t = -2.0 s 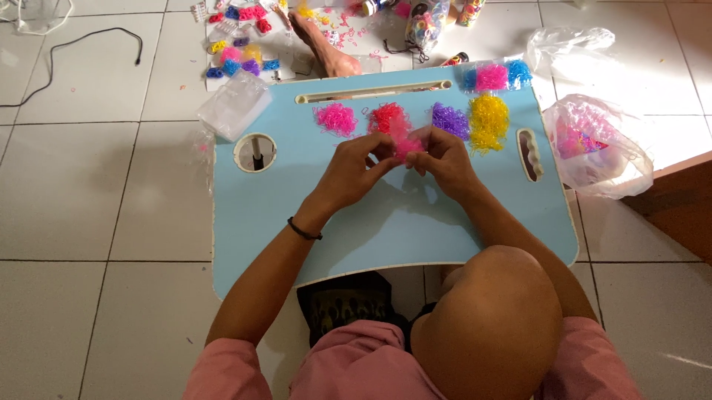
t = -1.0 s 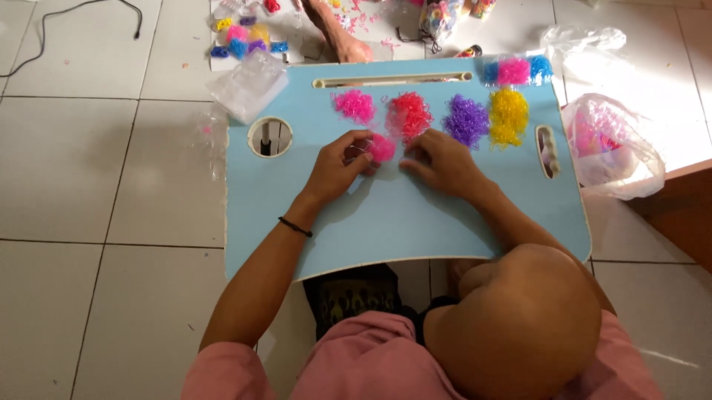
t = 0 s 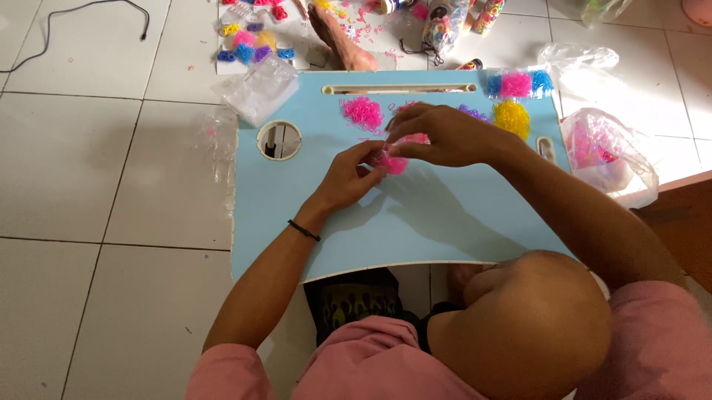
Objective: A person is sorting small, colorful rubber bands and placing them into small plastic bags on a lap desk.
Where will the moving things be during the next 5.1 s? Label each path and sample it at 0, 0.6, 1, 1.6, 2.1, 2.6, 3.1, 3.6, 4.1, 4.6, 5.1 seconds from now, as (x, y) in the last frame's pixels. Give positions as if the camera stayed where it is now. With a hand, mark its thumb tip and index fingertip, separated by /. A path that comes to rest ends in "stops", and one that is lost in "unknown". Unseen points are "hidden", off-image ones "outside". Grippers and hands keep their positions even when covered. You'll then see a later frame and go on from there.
small clear plastic bag of pink rubber bands: (393, 161) (377, 154) (382, 157) (383, 157) (380, 153) (384, 158) (377, 146) stops
left hand: (387, 170)/(388, 149) (389, 166)/(387, 157) (387, 169)/(389, 155) (386, 163)/(386, 156) (383, 160)/(381, 152) (390, 171)/(391, 160) (385, 157)/(384, 150) stops
right hand: (390, 149)/(384, 147) (393, 159)/(390, 150) (401, 167)/(400, 161) (381, 157)/(382, 152) (371, 136)/(377, 144) (374, 119)/(372, 102) (373, 85)/(371, 81) (386, 93)/(385, 90) (380, 121)/(381, 113) (381, 132)/(386, 111) (381, 129)/(384, 113)

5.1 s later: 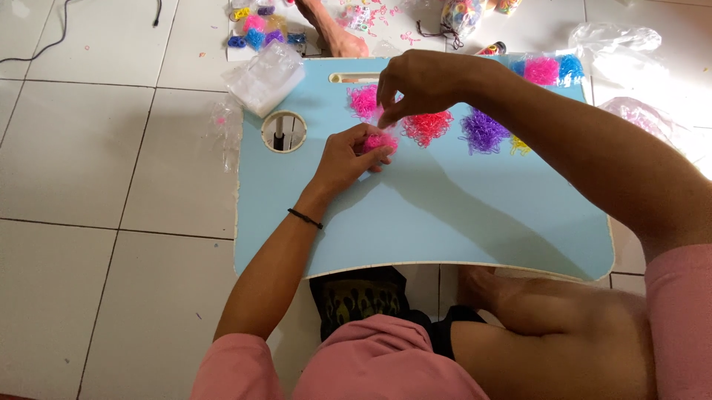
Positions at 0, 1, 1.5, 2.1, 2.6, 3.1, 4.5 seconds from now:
right hand: (386, 127)/(390, 110) (372, 137)/(398, 138) (362, 91)/(391, 103) (386, 102)/(384, 105) (378, 97)/(377, 84) (379, 100)/(383, 91) (382, 101)/(382, 95)

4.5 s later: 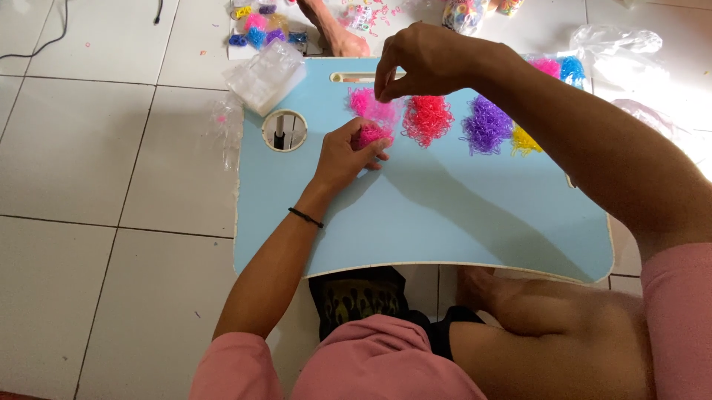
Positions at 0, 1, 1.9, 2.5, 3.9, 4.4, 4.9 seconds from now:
small clear plastic bag of pink rubber bands: (375, 131) (378, 133) (378, 135) (366, 122) (348, 114) (359, 120) (366, 124)
left hand: (387, 146)/(380, 142) (387, 148)/(384, 130) (387, 146)/(384, 125) (377, 134)/(371, 123) (355, 117)/(346, 105) (372, 129)/(365, 119) (378, 138)/(372, 124)
right hand: (384, 99)/(384, 93) (374, 115)/(395, 117) (374, 120)/(378, 120) (379, 68)/(385, 67) (379, 105)/(379, 99) (379, 65)/(378, 55) (382, 95)/(378, 89)

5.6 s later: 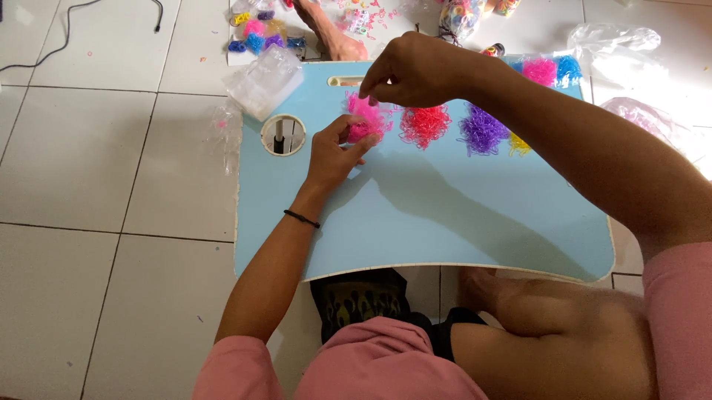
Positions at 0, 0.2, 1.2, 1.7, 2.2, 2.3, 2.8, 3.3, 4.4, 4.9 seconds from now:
small clear plastic bag of pink rubber bands: (364, 126) (364, 125) (354, 118) (354, 117) (353, 119) (353, 118) (355, 121) (363, 125) (354, 118) (346, 114)
left hand: (376, 140)/(369, 126) (375, 140)/(368, 126) (366, 124)/(357, 113) (367, 123)/(359, 114) (367, 125)/(360, 116) (366, 124)/(359, 116) (368, 129)/(360, 117) (374, 137)/(367, 122) (366, 127)/(356, 115) (359, 121)/(353, 112)
right hand: (381, 93)/(367, 96) (377, 96)/(369, 95) (409, 132)/(410, 133) (410, 141)/(407, 136) (408, 124)/(411, 128) (408, 135)/(408, 135) (398, 110)/(399, 107) (366, 108)/(380, 106) (397, 85)/(383, 78) (412, 94)/(388, 95)

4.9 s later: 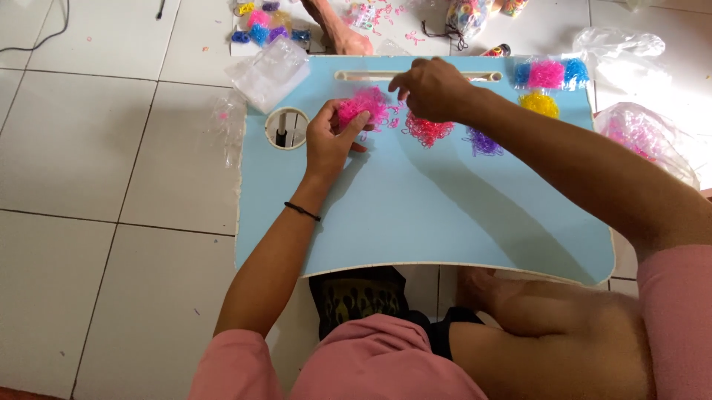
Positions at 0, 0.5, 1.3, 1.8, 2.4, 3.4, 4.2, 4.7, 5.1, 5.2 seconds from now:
small clear plastic bag of pink rubber bands: (353, 110) (354, 109) (353, 109) (354, 107) (354, 108) (363, 118) stops
left hand: (365, 117)/(359, 108) (364, 117)/(357, 108) (364, 116)/(357, 107) (365, 112)/(356, 103) (363, 116)/(358, 106) (378, 130)/(369, 120) (382, 133)/(373, 122) stops
right hand: (418, 91)/(394, 91) (408, 106)/(387, 105) (404, 105)/(387, 103) (385, 122)/(376, 107) (383, 114)/(386, 111) (372, 70)/(373, 63) (365, 75)/(378, 68) (383, 121)/(383, 111) (366, 109)/(376, 100) (365, 94)/(369, 86)

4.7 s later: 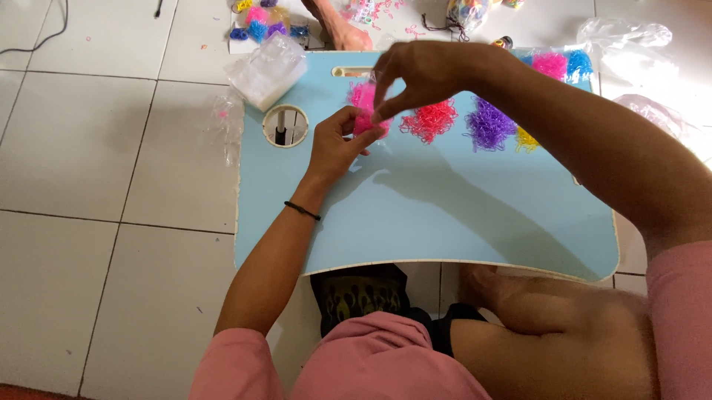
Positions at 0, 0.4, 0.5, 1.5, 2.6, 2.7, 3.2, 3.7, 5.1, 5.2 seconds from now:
small clear plastic bag of pink rubber bands: (368, 121) (368, 118) (368, 118) (361, 111) (401, 129) (417, 144) (418, 158) (416, 170) (422, 178) (418, 178)
left hand: (383, 134)/(375, 122) (381, 133)/(374, 117) (382, 132)/(374, 118) (373, 124)/(366, 112) (390, 130)/(391, 129) (407, 145)/(406, 144) (411, 165)/(411, 160) (413, 171)/(411, 160) (407, 160)/(411, 153) (404, 160)/(410, 156)
right hand: (382, 119)/(382, 109) (365, 107)/(374, 98) (363, 92)/(367, 84) (363, 102)/(369, 54) (404, 141)/(407, 134) (419, 150)/(424, 150) (428, 169)/(425, 161) (424, 168)/(425, 163) (433, 159)/(436, 150) (434, 161)/(435, 156)

